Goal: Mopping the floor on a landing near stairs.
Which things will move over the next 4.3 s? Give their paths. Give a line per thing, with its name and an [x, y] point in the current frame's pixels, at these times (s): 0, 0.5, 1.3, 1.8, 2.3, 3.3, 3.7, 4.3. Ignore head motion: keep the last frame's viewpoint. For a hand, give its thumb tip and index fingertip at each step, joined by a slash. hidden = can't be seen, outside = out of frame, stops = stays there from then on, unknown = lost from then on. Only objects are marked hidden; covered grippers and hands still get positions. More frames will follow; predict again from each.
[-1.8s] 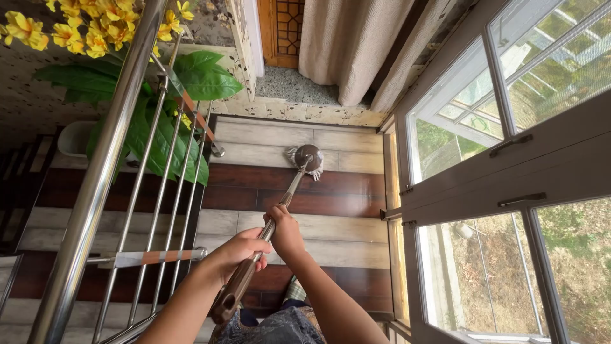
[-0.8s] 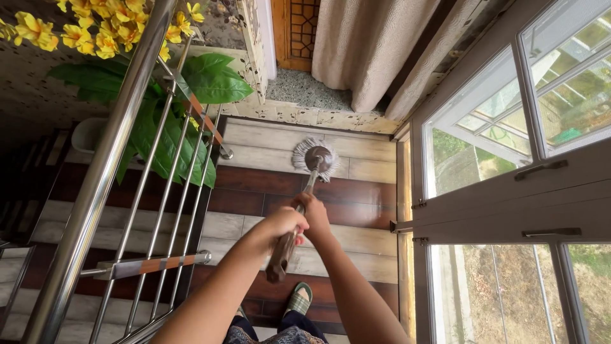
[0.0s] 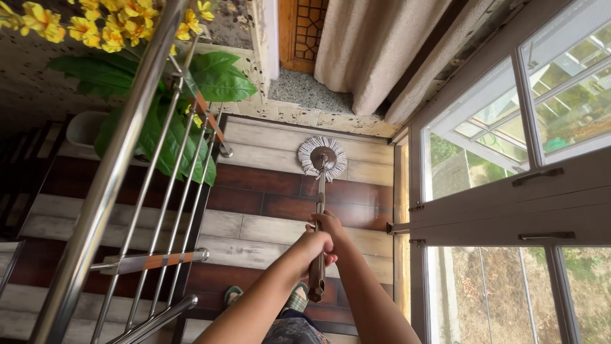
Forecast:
spin mop with metal handle: [321, 203] [233, 206] [302, 214] [342, 212] [363, 173] [342, 151] [396, 155] [332, 146]
left hand: [328, 246]/[324, 242] [229, 244]/[227, 244] [302, 233]/[310, 246] [369, 239]/[366, 245] [398, 203]/[381, 201] [348, 177]/[329, 162] [397, 187]/[380, 166] [336, 170]/[331, 158]
right hand: [313, 213]/[315, 214] [224, 214]/[228, 212] [306, 231]/[304, 236] [375, 292]/[376, 272] [429, 286]/[421, 250] [343, 179]/[340, 186] [401, 187]/[395, 192] [333, 170]/[326, 181]

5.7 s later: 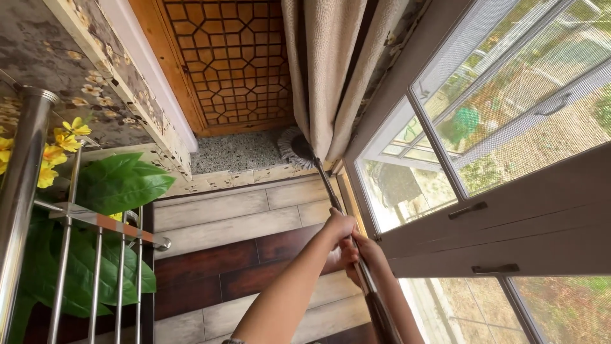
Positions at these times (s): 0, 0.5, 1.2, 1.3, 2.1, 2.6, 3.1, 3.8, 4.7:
spin mop with metal handle: [335, 203] [291, 215] [261, 236] [269, 242] [260, 294] [244, 305] [292, 299] [244, 256] [226, 288]
left hand: [349, 224]/[329, 210] [308, 238]/[291, 224] [281, 251]/[271, 245] [288, 253]/[277, 250] [279, 298]/[275, 295] [229, 299]/[234, 294] [326, 307]/[330, 308] [269, 298]/[275, 297] [246, 327]/[252, 325]
right hand: [353, 230]/[351, 242] [301, 239]/[303, 254] [277, 257]/[279, 272] [287, 260]/[290, 277] [280, 326]/[283, 328] [257, 309]/[253, 318] [368, 332]/[362, 314] [310, 267]/[295, 252] [285, 318]/[283, 297]

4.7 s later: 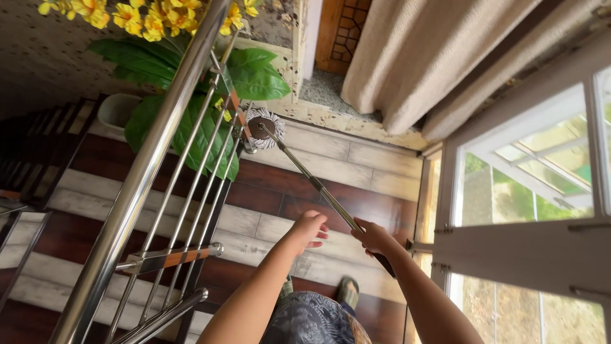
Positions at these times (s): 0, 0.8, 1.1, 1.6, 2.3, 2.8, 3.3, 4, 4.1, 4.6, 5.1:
spin mop with metal handle: [316, 183] [310, 226] [295, 260] outside [226, 259] [231, 330] outside [284, 278] [289, 270] [271, 213] [273, 212]
left hand: [324, 219]/[326, 221] [303, 292]/[305, 291] [273, 325]/[279, 321] outside [245, 301]/[255, 297] [264, 334]/[266, 323] outside [301, 313]/[298, 290] [308, 305]/[305, 281] [297, 269]/[301, 258] [297, 245]/[295, 236]
right hand: [352, 232]/[356, 218] [339, 285]/[342, 266] [315, 323]/[322, 302] outside [238, 338]/[245, 313] outside outside outside outside [295, 283]/[300, 261] [285, 297]/[291, 271]

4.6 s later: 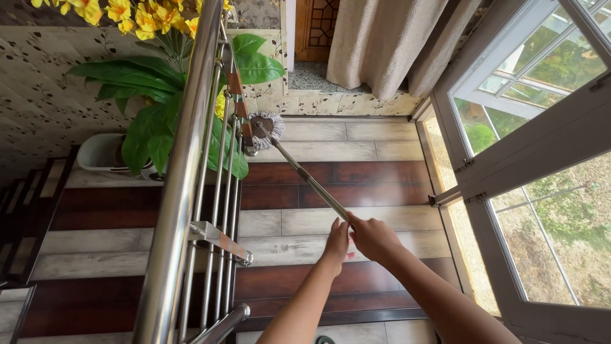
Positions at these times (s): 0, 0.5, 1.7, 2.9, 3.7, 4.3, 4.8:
spin mop with metal handle: [305, 175] [303, 180] [467, 200] [342, 214] [327, 182] [387, 239] [364, 198]
left hand: [349, 221]/[345, 219] [335, 211]/[328, 208] [477, 248]/[449, 227] [378, 241]/[370, 253] [325, 261]/[323, 241] [447, 292]/[451, 272] [390, 279]/[400, 231]
right hand: [353, 233]/[349, 212] [351, 248]/[345, 224] [510, 288]/[505, 259] [421, 303]/[404, 271] [362, 255]/[361, 232] [479, 332]/[447, 294] [411, 265]/[410, 256]

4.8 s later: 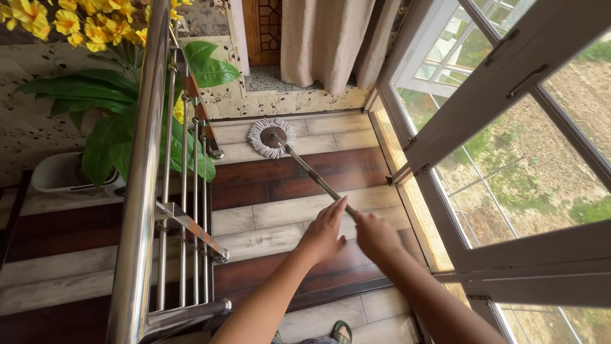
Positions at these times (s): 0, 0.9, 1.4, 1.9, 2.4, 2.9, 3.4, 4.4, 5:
spin mop with metal handle: [314, 175] [335, 169] [395, 220] [354, 162] [411, 216] [371, 158] [427, 220] [434, 199] [428, 190]
left hand: [342, 238]/[344, 195] [348, 240]/[359, 211] [432, 265]/[453, 238] [375, 233]/[388, 200] [441, 268]/[467, 241] [379, 235]/[391, 207] [440, 261]/[462, 234] [442, 253]/[461, 224] [444, 259]/[463, 235]
right hand: [360, 225]/[360, 219] [367, 223]/[369, 217] [501, 295]/[484, 285] [390, 215]/[387, 208] [495, 289]/[484, 279] [400, 213]/[400, 208] [506, 307]/[502, 293] [485, 265]/[480, 255] [464, 262]/[463, 254]

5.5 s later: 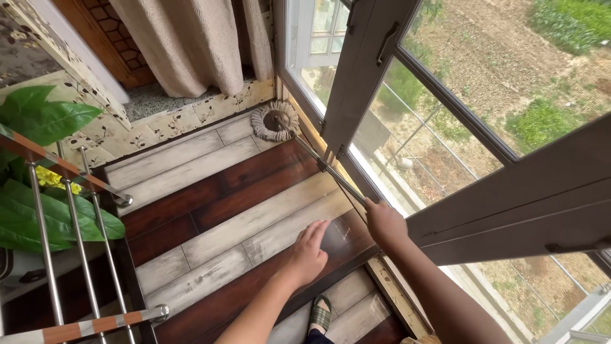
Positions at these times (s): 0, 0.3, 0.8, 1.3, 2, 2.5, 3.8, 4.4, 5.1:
spin mop with metal handle: [326, 165] [366, 217] [338, 180] [324, 149] [357, 192] [312, 147] [318, 171] [324, 168] [410, 320]
left hand: [320, 249]/[324, 218] [358, 272]/[368, 240] [320, 266]/[330, 235] [301, 243]/[305, 216] [341, 265]/[352, 234] [279, 251]/[280, 221] [302, 275]/[307, 244] [300, 283]/[301, 252] outside/[376, 340]
right hand: [368, 213]/[365, 200] [434, 287]/[429, 271] [389, 243]/[387, 231] [374, 189]/[373, 187] [416, 241]/[413, 231] [354, 180]/[356, 180] [375, 215]/[383, 221] [373, 204]/[372, 196] outside

